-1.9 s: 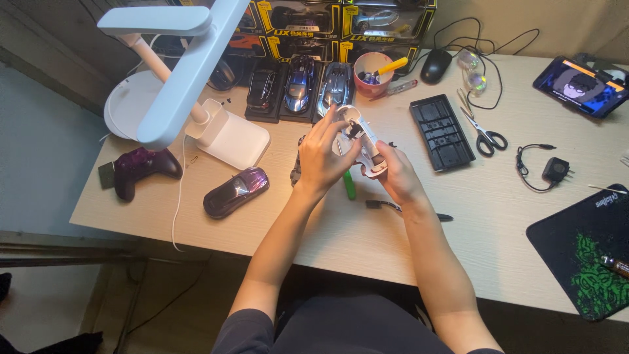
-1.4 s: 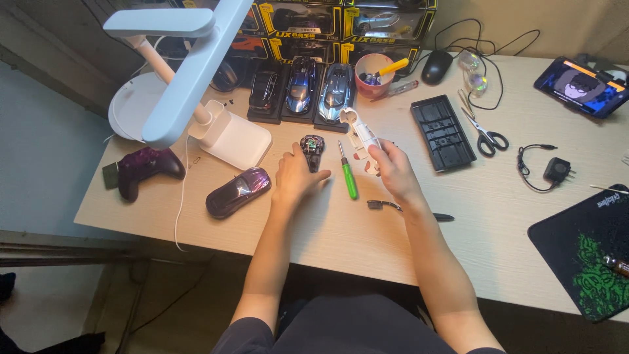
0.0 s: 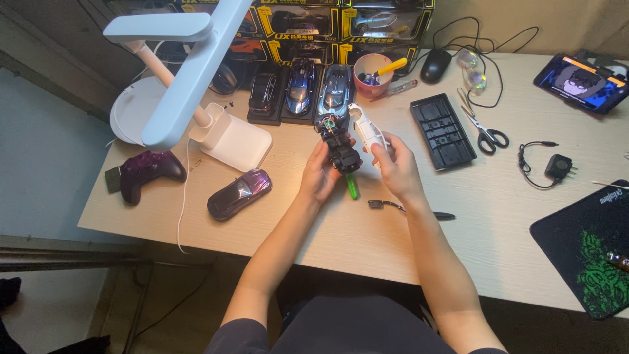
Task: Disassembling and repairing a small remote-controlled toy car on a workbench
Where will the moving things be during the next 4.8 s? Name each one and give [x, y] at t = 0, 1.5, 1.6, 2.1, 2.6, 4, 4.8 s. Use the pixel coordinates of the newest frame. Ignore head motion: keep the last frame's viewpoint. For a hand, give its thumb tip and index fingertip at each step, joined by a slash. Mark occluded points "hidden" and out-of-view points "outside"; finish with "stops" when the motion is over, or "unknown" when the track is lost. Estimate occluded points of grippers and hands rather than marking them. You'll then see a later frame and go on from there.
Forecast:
white toy car body shell: [370, 137] [346, 145] [346, 145] [342, 154] [347, 151] [328, 153] [312, 150]
black toy car chassis: [337, 144] [340, 153] [340, 153] [337, 163] [345, 161] [329, 150] [313, 146]
left hand: [328, 143]/[336, 130] [346, 158]/[340, 141] [346, 159]/[340, 141] [347, 161]/[336, 143] [350, 161]/[340, 148] [305, 146]/[343, 136] [292, 136]/[323, 126]
right hand: [372, 143]/[374, 134] [352, 168]/[358, 139] [351, 168]/[358, 137] [349, 171]/[351, 144] [354, 168]/[357, 143] [342, 167]/[336, 168] [418, 140]/[418, 137]

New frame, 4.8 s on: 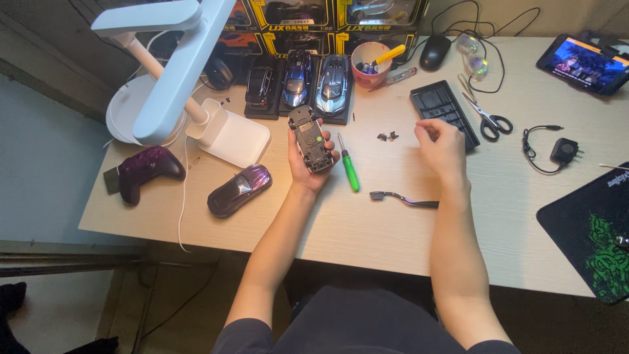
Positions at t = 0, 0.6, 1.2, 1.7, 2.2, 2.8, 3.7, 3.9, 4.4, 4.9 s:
white toy car body shell: [310, 144] [320, 144] [304, 140] [312, 140] [323, 143] [331, 149] [330, 147] [331, 146] [331, 147] [344, 151]
black toy car chassis: [310, 140] [320, 142] [304, 137] [312, 138] [323, 140] [331, 146] [330, 143] [331, 143] [332, 144] [345, 148]
green-handled screwdriver: [349, 167] [349, 167] [349, 167] [347, 169] [364, 178] stops
left hand: [288, 130]/[320, 119] [298, 130]/[329, 127] [281, 128]/[310, 126] [292, 127]/[321, 127] [304, 128]/[332, 131] [305, 131]/[343, 136] [309, 128]/[341, 134] [309, 128]/[342, 134] [311, 128]/[343, 134] [327, 134]/[358, 142]
right hand: [418, 130]/[417, 126] [412, 139]/[412, 132] [378, 163]/[376, 159] [357, 175]/[368, 172] [405, 148]/[405, 146] [405, 151]/[406, 146] [451, 143]/[455, 141] [450, 142]/[452, 141] [450, 136]/[452, 138] [362, 149]/[363, 146]

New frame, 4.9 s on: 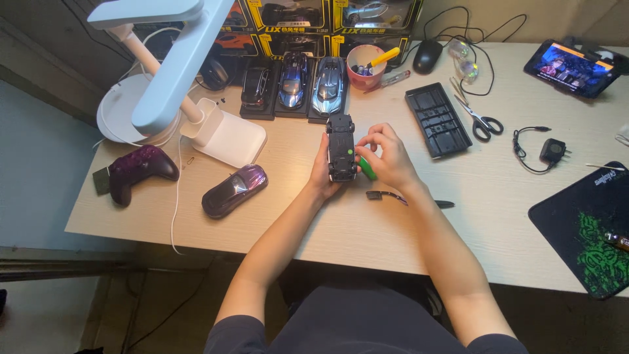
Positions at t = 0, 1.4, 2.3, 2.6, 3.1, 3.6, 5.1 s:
green-handled screwdriver: [366, 167] [366, 167] [366, 167] [366, 167] [366, 167] [366, 167] [401, 134]
right hand: [358, 147]/[359, 144] [356, 148]/[358, 149] [359, 149]/[358, 149] [357, 149]/[356, 147] [354, 150]/[356, 146] [353, 146]/[353, 145] [398, 130]/[402, 118]

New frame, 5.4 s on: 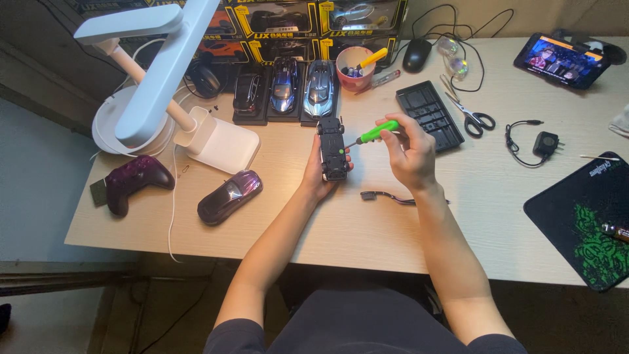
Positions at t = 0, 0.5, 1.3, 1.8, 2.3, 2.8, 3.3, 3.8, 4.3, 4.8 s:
right hand: [384, 130]/[387, 118] [381, 132]/[387, 123] [379, 128]/[392, 130] [369, 116]/[400, 127] [374, 122]/[392, 125] [377, 119]/[393, 118] [376, 120]/[402, 130] [364, 122]/[387, 124] [374, 122]/[391, 124] [372, 125]/[401, 132]

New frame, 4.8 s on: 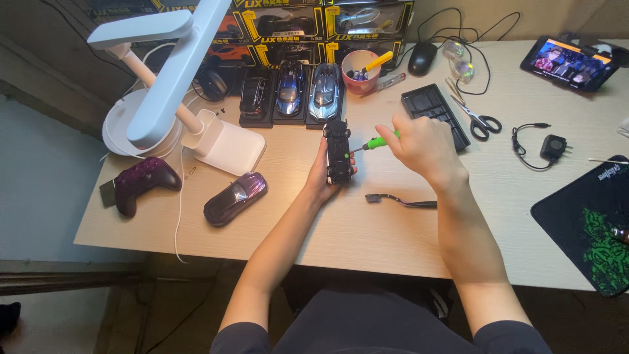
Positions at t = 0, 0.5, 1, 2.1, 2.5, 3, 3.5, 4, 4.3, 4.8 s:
green-handled screwdriver: [375, 143] [373, 142] [373, 140] [375, 143] [375, 143] [377, 144] [382, 145] [384, 149] [408, 146] [396, 167]
left hand: [323, 136]/[349, 148] [323, 137]/[349, 148] [320, 135]/[346, 147] [323, 136]/[348, 147] [323, 136]/[348, 148] [323, 135]/[347, 147] [323, 135]/[348, 148] [321, 135]/[347, 147] [315, 132]/[344, 142] [310, 133]/[341, 140]
right hand: [377, 128]/[407, 135] [373, 131]/[397, 132] [385, 135]/[398, 127] [383, 136]/[401, 134] [384, 137]/[404, 136] [386, 138]/[399, 134] [389, 144]/[398, 135] [379, 137]/[403, 150] [409, 144]/[413, 145] [403, 172]/[403, 164]

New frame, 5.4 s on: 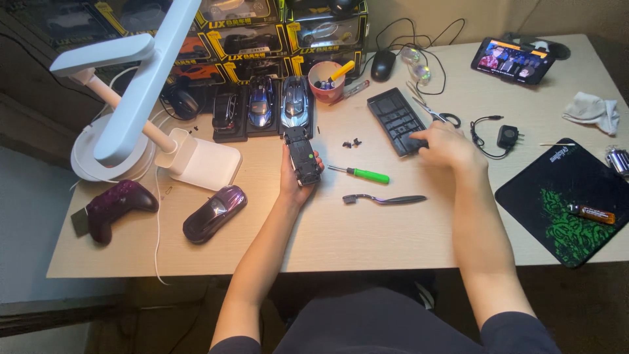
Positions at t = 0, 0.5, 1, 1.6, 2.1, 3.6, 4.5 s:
white toy car body shell: [302, 159] [303, 159] [303, 159] [304, 158] [304, 159] [313, 157] [320, 160]
black toy car chassis: [302, 156] [304, 156] [304, 156] [305, 156] [305, 157] [315, 155] [323, 158]
left hand: [283, 143]/[312, 148] [284, 143]/[313, 148] [286, 143]/[314, 147] [287, 142]/[314, 148] [287, 142]/[314, 148] [299, 146]/[328, 150] [311, 152]/[326, 142]
right hand: [421, 149]/[413, 138] [417, 148]/[415, 146] [413, 154]/[414, 150] [406, 153]/[408, 152] [410, 152]/[408, 150] [330, 156]/[327, 149] [317, 167]/[318, 159]

